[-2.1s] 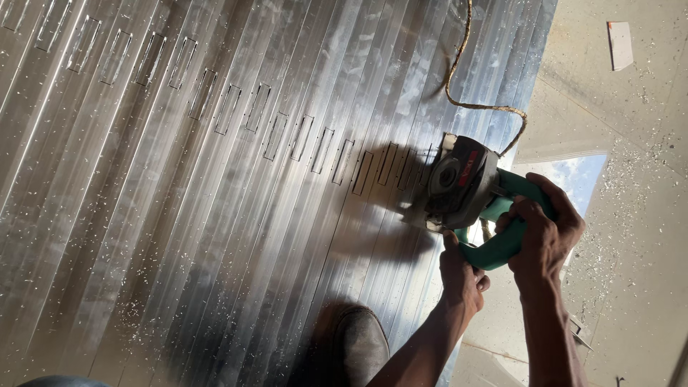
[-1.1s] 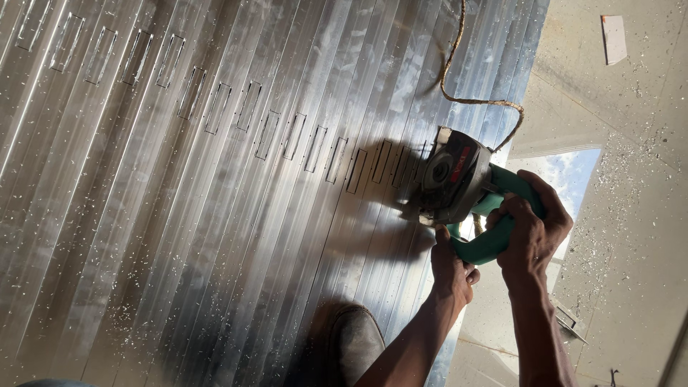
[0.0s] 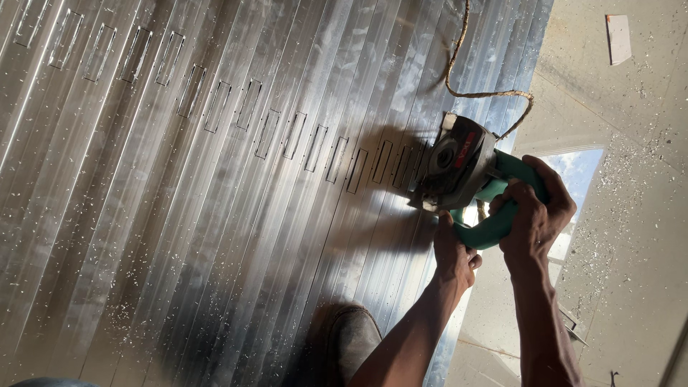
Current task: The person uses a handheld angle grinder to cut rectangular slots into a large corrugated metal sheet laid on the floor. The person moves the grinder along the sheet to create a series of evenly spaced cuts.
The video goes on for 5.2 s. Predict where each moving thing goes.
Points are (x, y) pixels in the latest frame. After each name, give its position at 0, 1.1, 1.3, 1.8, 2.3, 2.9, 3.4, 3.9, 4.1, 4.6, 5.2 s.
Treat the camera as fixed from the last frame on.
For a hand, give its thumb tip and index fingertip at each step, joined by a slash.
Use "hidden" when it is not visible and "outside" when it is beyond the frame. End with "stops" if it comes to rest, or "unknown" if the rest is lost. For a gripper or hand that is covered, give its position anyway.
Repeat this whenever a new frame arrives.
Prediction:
green and grey corded power cutter: (482, 180) (484, 193) (487, 191) (484, 201) (485, 201) (484, 200) (481, 202) (489, 190) (491, 187) (491, 183) (496, 206)
left hand: (442, 213)/(464, 232) (449, 230)/(477, 249) (450, 226)/(474, 246) (447, 232)/(471, 254) (447, 231)/(469, 254) (445, 231)/(466, 253) (443, 232)/(464, 254) (451, 220)/(469, 242) (451, 217)/(469, 240) (452, 215)/(472, 238) (459, 240)/(483, 262)
right hand: (518, 187)/(522, 161) (524, 185)/(522, 163) (522, 187)/(524, 163) (520, 203)/(524, 175) (519, 203)/(522, 177) (517, 206)/(521, 180) (514, 210)/(519, 182) (520, 195)/(527, 167) (522, 192)/(527, 164) (524, 189)/(528, 160) (532, 207)/(533, 181)

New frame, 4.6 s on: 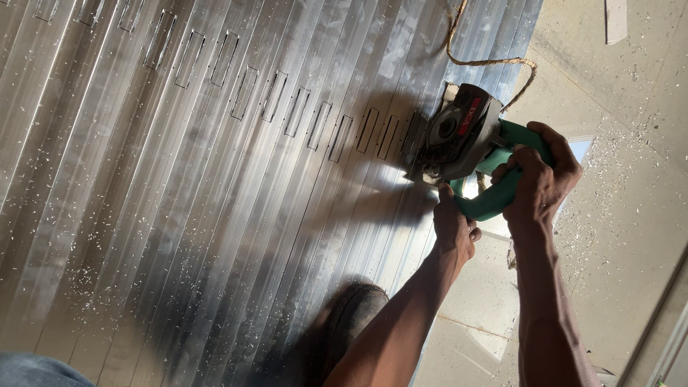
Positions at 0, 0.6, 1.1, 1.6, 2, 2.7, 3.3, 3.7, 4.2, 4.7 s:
green and grey corded power cutter: (486, 151) (490, 174) (489, 172) (487, 171) (486, 171) (488, 166) (490, 159) (493, 160) (502, 173) (497, 181)
left hand: (443, 186)/(463, 208) (450, 210)/(472, 232) (445, 205)/(466, 229) (444, 203)/(464, 227) (442, 204)/(463, 226) (443, 198)/(462, 218) (444, 191)/(463, 210) (449, 196)/(470, 218) (461, 210)/(490, 231) (452, 214)/(476, 238)
right hand: (522, 155)/(527, 126) (528, 172)/(530, 147) (524, 174)/(528, 148) (521, 174)/(527, 147) (521, 177)/(526, 149) (521, 174)/(528, 146) (524, 165)/(530, 137) (529, 164)/(536, 135) (543, 162)/(541, 141) (533, 179)/(536, 154)

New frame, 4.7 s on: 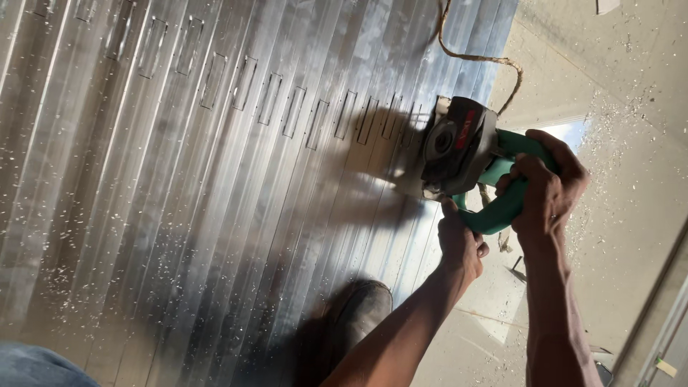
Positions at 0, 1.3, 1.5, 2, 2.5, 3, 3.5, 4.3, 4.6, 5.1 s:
green and grey corded power cutter: (486, 162) (481, 158) (478, 159) (477, 158) (485, 151) (487, 144) (488, 165) (484, 162) stops
left hand: (442, 197)/(467, 221) (438, 193)/(460, 216) (437, 194)/(459, 217) (435, 193)/(458, 214) (442, 186)/(462, 209) (442, 179)/(461, 202) (449, 201)/(473, 224) (441, 196)/(466, 218) stops

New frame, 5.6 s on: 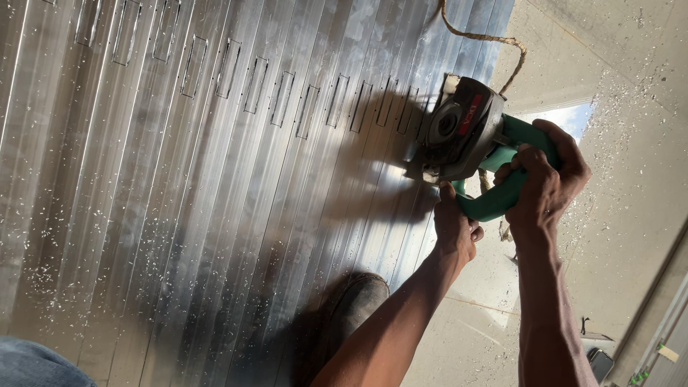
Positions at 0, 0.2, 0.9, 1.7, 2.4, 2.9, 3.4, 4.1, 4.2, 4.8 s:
green and grey corded power cutter: (489, 147) (492, 143) (493, 138) (530, 96) (507, 107) (530, 101) (550, 78) (513, 118) (509, 115) (508, 137)
left hand: (442, 182)/(466, 207) (445, 180)/(466, 204) (446, 173)/(467, 197) (339, 182)/(301, 149) (340, 190)/(293, 147) (340, 194)/(295, 151) (361, 194)/(332, 159) (502, 166)/(538, 167) (499, 151)/(536, 151) (471, 190)/(499, 203)
right hand: (526, 154)/(532, 124) (527, 152)/(534, 121) (532, 145)/(537, 115) (590, 33)/(572, 32) (556, 53)/(547, 45) (589, 49)/(598, 21) (608, 14)/outside (574, 110)/(567, 90) (568, 114)/(563, 93) (554, 133)/(563, 94)

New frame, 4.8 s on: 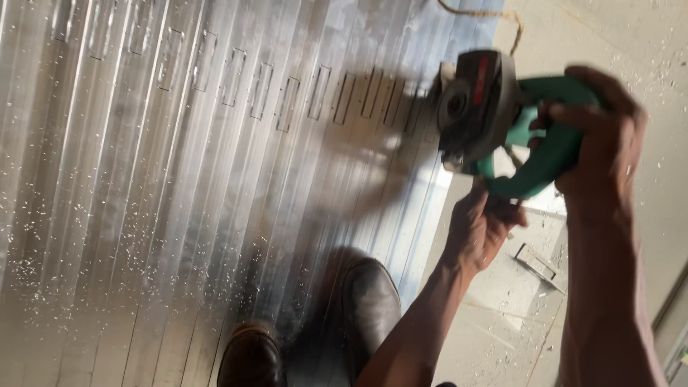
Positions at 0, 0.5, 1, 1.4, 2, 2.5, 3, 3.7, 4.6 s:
green and grey corded power cutter: (512, 120) (499, 131) (497, 132) (487, 127) (480, 123) (475, 123) (474, 120) (479, 119) (485, 110)
left hand: (477, 181)/(508, 192) (457, 174)/(496, 200) (451, 174)/(490, 193) (448, 167)/(484, 187) (435, 161)/(473, 184) (432, 162)/(468, 181) (433, 160)/(466, 179) (437, 157)/(467, 178) (441, 147)/(471, 167)
right hand: (561, 110)/(569, 68) (544, 119)/(550, 95) (541, 120)/(546, 92) (535, 117)/(539, 90) (522, 113)/(527, 85) (518, 113)/(521, 84) (521, 111)/(522, 86) (520, 111)/(524, 85) (527, 101)/(531, 72)

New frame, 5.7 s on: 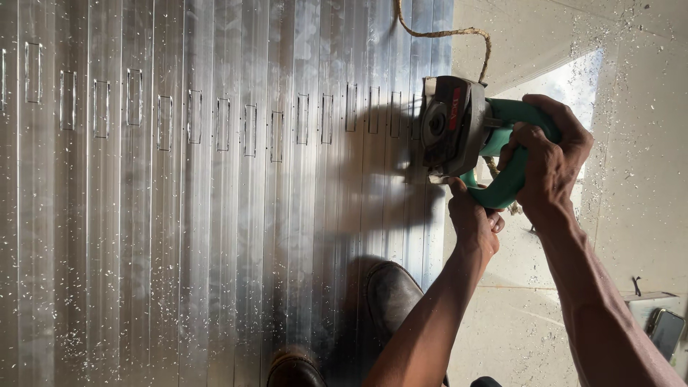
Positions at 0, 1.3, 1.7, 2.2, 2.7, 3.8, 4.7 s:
green and grey corded power cutter: (484, 140) (479, 141) (482, 131) (488, 123) (491, 123) (495, 133) (490, 133)
left hand: (447, 177)/(483, 190) (443, 178)/(475, 191) (444, 171)/(479, 184) (449, 163)/(484, 177) (453, 164)/(488, 177) (457, 174)/(494, 188) (453, 172)/(487, 187)
right hand: (522, 130)/(521, 103) (515, 138)/(514, 110) (524, 127)/(521, 100) (529, 117)/(525, 88) (535, 116)/(532, 84) (539, 124)/(535, 96) (531, 129)/(530, 99)

